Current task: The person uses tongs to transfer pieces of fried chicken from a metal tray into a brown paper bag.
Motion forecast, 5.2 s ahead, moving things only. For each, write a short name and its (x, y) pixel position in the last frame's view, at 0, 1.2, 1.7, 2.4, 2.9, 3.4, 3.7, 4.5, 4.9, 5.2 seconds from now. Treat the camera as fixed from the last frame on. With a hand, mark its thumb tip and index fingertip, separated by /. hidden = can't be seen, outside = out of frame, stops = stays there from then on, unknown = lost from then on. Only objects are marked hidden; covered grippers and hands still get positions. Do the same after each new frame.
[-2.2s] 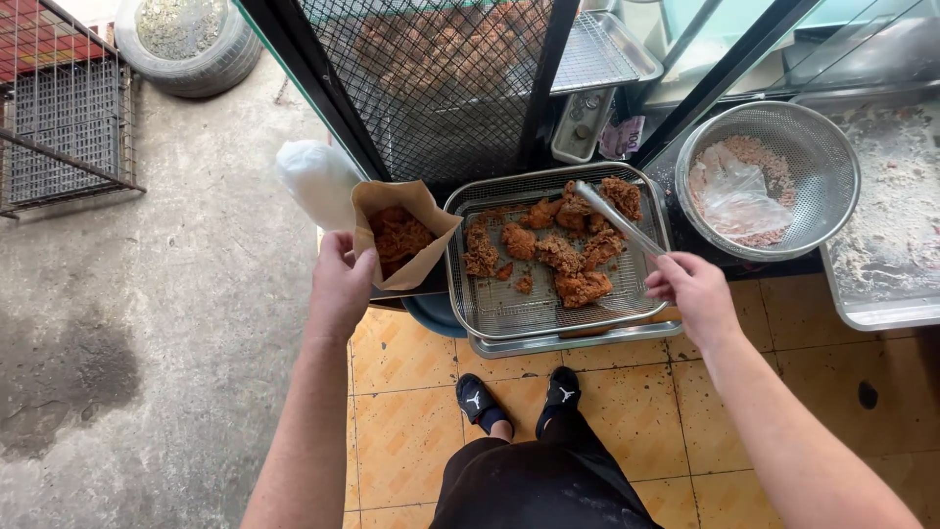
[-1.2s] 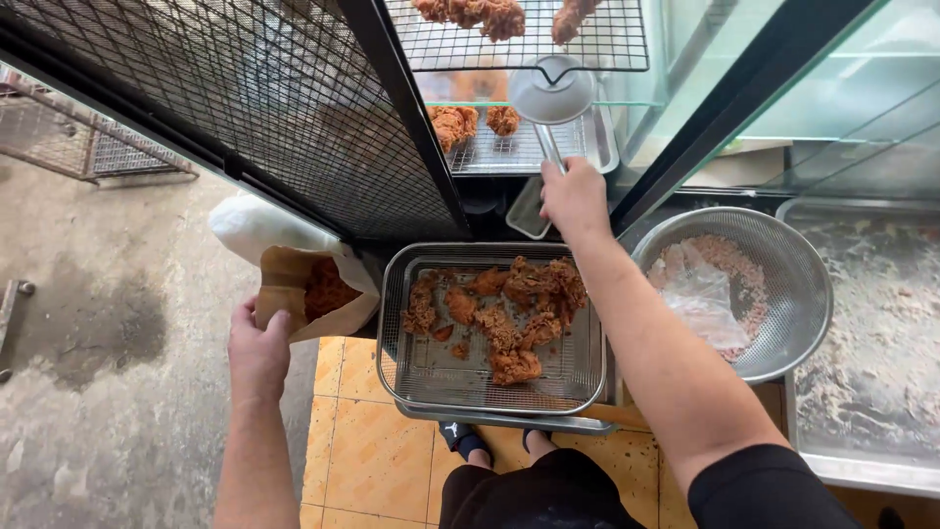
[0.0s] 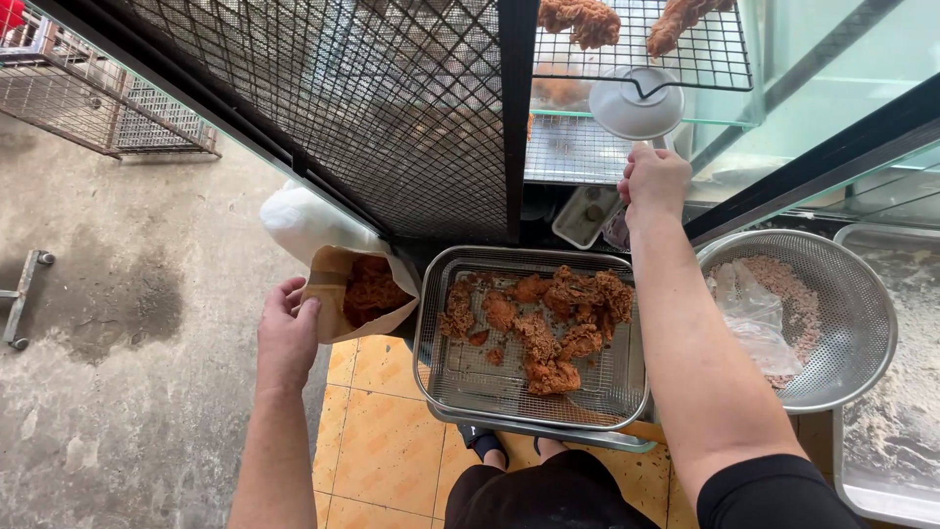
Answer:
metal tongs: (646, 135) (625, 130) (614, 126) (620, 139) (639, 136) hidden hidden (602, 168) (650, 222) (660, 277)
large craggy fried chicken piece: hidden hidden hidden hidden hidden hidden hidden (570, 132) (598, 147) (592, 209)
left hand: (314, 298)/(303, 281) (310, 296)/(303, 278) (314, 293)/(309, 274) (317, 292)/(312, 273) (315, 292)/(315, 274) (319, 294)/(317, 278) (321, 295)/(316, 278) (326, 292)/(324, 274) (327, 292)/(325, 276) (329, 294)/(325, 286)
right hand: (637, 144)/(632, 156) (623, 145)/(634, 153) (641, 135)/(655, 102) (634, 140)/(627, 144) (632, 148)/(650, 156) (604, 130)/(610, 123) (607, 117)/(615, 109) (631, 207)/(623, 212) (682, 261)/(662, 271) (699, 321)/(677, 319)

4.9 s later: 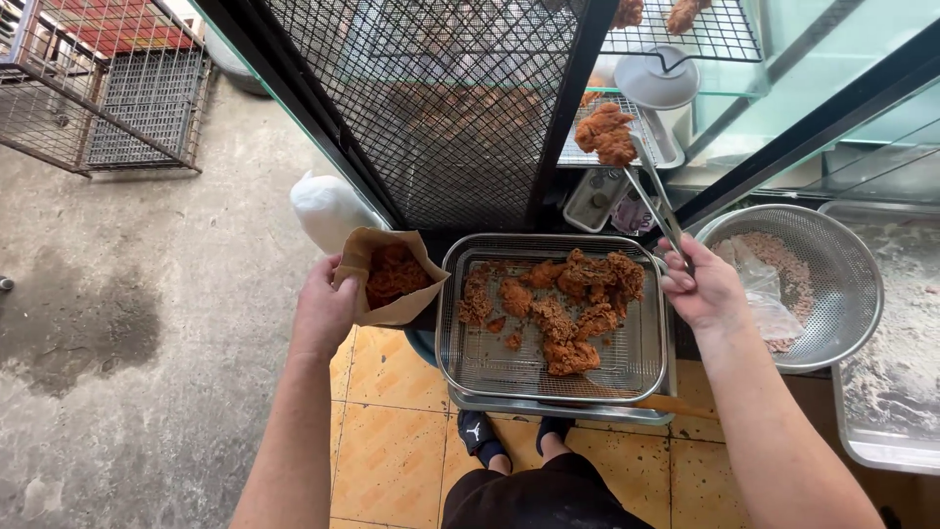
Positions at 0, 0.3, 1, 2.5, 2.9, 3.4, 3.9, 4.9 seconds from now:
metal tongs: (655, 201) (668, 249) (570, 280) (585, 272) (601, 273) (644, 251) (632, 145) (572, 111)
large craggy fried chicken piece: (605, 134) (602, 190) (487, 250) (529, 263) (537, 263) (580, 206) (588, 91) hidden
left hand: (358, 271)/(352, 259) (361, 273)/(352, 268) (364, 286)/(358, 274) (362, 281)/(360, 273) (363, 283)/(357, 273) (345, 287)/(339, 272) (344, 286)/(338, 271) (342, 294)/(338, 283)
right hand: (686, 235)/(668, 245) (707, 288)/(686, 288) (627, 320)/(626, 296) (634, 294)/(627, 273) (645, 300)/(647, 283) (694, 291)/(682, 291) (637, 176)/(626, 180) (591, 137)/(585, 156)

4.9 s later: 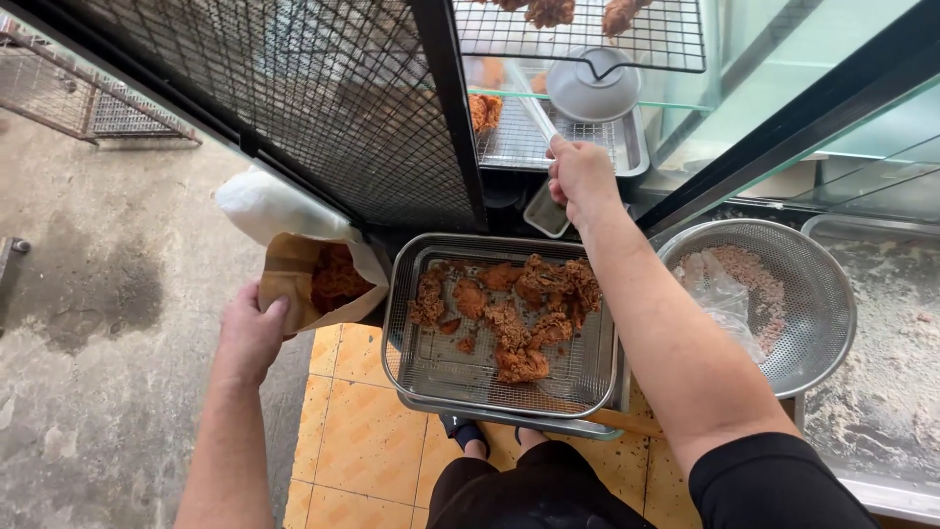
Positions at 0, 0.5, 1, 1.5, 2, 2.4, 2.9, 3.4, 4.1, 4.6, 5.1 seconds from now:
metal tongs: (535, 107) (506, 73) (520, 76) (556, 152) (594, 222) (592, 180) (587, 170) (576, 114) (585, 103) (546, 80) (519, 164)
triangular fried chicken piece: hidden hidden hidden (519, 88) (546, 148) (554, 117) (532, 98) (529, 91) hidden hidden hidden
left hand: (286, 299)/(286, 286) (293, 299)/(293, 284) (291, 301)/(289, 288) (294, 295)/(298, 281) (299, 294)/(298, 276) (300, 292)/(300, 276) (300, 287)/(300, 273) (296, 290)/(300, 272) (294, 293)/(298, 274) (289, 301)/(285, 279) (289, 300)/(287, 279)
right hand: (555, 137)/(548, 156) (520, 81)/(520, 98) (533, 92)/(532, 92) (581, 206)/(566, 211) (622, 272)/(606, 272) (615, 213)/(597, 224) (607, 215)/(625, 215) (600, 136)/(615, 128) (613, 76)/(613, 78) (562, 95)/(563, 85) (559, 183)/(553, 204)

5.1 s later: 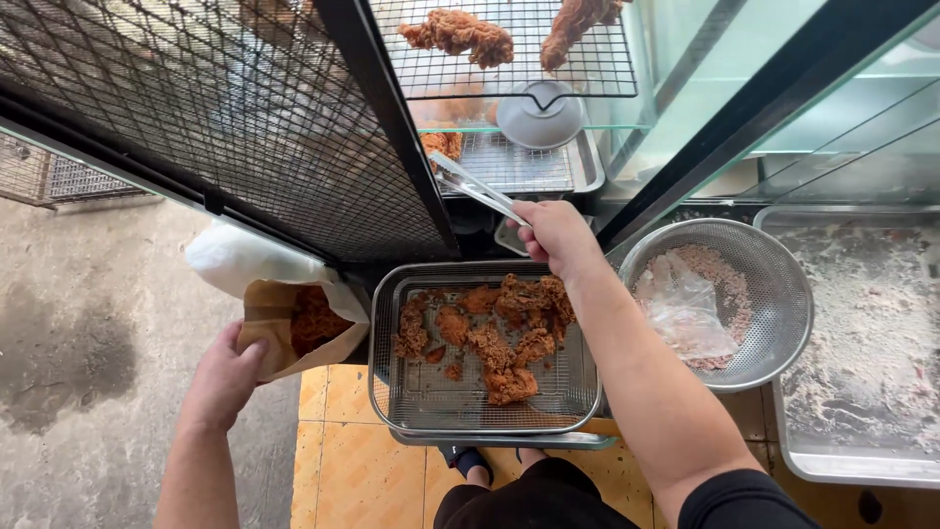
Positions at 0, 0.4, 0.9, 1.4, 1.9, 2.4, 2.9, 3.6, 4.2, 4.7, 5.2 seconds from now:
metal tongs: (477, 190) (459, 172) (503, 182) (534, 205) (520, 183) (507, 159) (467, 180) (477, 157) (542, 226) (500, 175) (526, 192)
thick fried chicken piece: (439, 147) (434, 150) (456, 154) (489, 163) (481, 152) (481, 142) hidden hidden hidden hidden hidden
rounded fried chicken piece: hidden hidden hidden (442, 145) (442, 145) (442, 145) (442, 145) (444, 142) (498, 162) (463, 145) (468, 134)
right hand: (517, 204)/(514, 224) (497, 190)/(497, 206) (546, 218)/(538, 228) (572, 252)/(557, 252) (558, 224)/(560, 221) (535, 189)/(546, 184) (500, 190)/(496, 207) (503, 166)/(503, 184) (578, 274)/(566, 269) (530, 210)/(525, 221) (549, 230)/(555, 231)

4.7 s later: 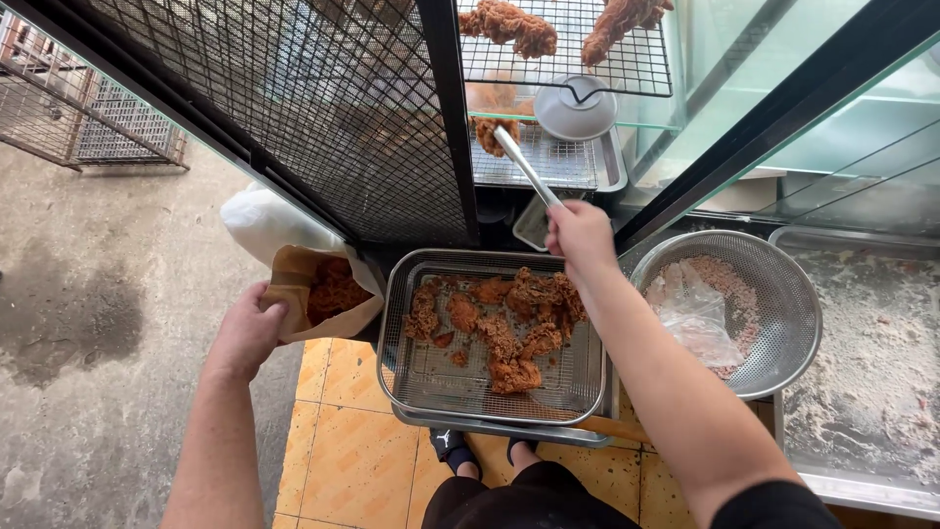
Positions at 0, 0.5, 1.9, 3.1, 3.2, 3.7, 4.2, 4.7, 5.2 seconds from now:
metal tongs: (527, 168) (551, 187) (501, 335) (496, 337) (526, 343) (524, 349) (591, 371) (618, 368) (581, 340)
left hand: (282, 307)/(277, 281) (283, 308)/(287, 286) (285, 305)/(298, 288) (284, 303)/(288, 291) (285, 304)/(288, 290) (277, 309)/(277, 290) (284, 303)/(290, 288) (284, 307)/(290, 287) (286, 307)/(297, 283)
right hand: (553, 205)/(546, 216) (570, 226)/(576, 228) (525, 368)/(534, 356) (525, 355)/(537, 342) (556, 371)/(569, 355) (564, 387)/(570, 364) (630, 406)/(635, 402) (636, 410)/(646, 407) (606, 385)/(625, 369)

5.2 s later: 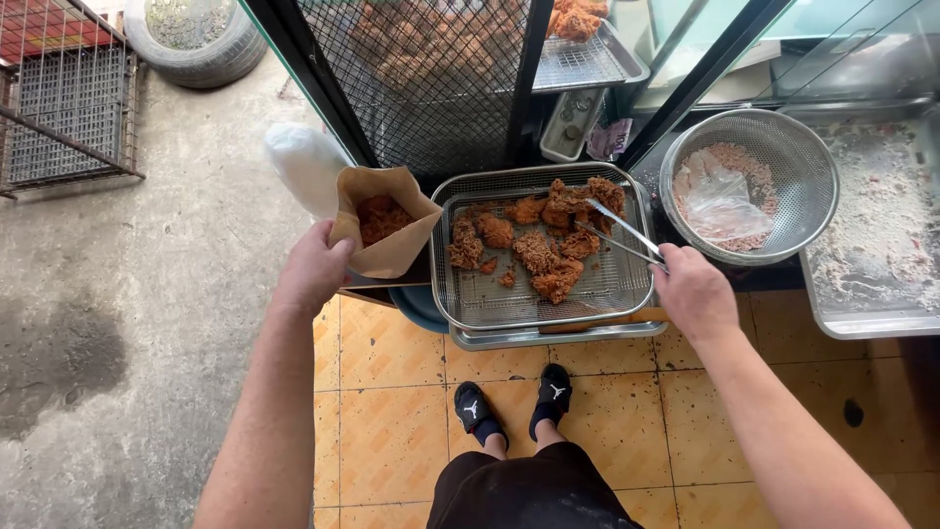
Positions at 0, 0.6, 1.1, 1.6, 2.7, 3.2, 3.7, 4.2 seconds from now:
metal tongs: (623, 234) (697, 48) outside outside (466, 226) (440, 211) (481, 196) outside
brown paper bag: (385, 220) (377, 225) (382, 229) (384, 230) (393, 230) (391, 226) (387, 228) (382, 239)
long fried chicken drumstick: hidden outside outside outside (381, 214) (377, 218) (380, 213) hidden
left hand: (349, 241)/(348, 224) (348, 229)/(336, 219) (356, 231)/(341, 227) (358, 232)/(343, 233) (343, 221)/(346, 231) (345, 220)/(346, 231) (344, 223)/(343, 233) (347, 223)/(310, 202)
right hand: (654, 266)/(668, 250) (712, 112)/(711, 115) outside/(655, 19) (683, 61)/(665, 67) (518, 234)/(511, 226) (474, 214)/(484, 206) (533, 208)/(530, 187) (689, 25)/(718, 6)

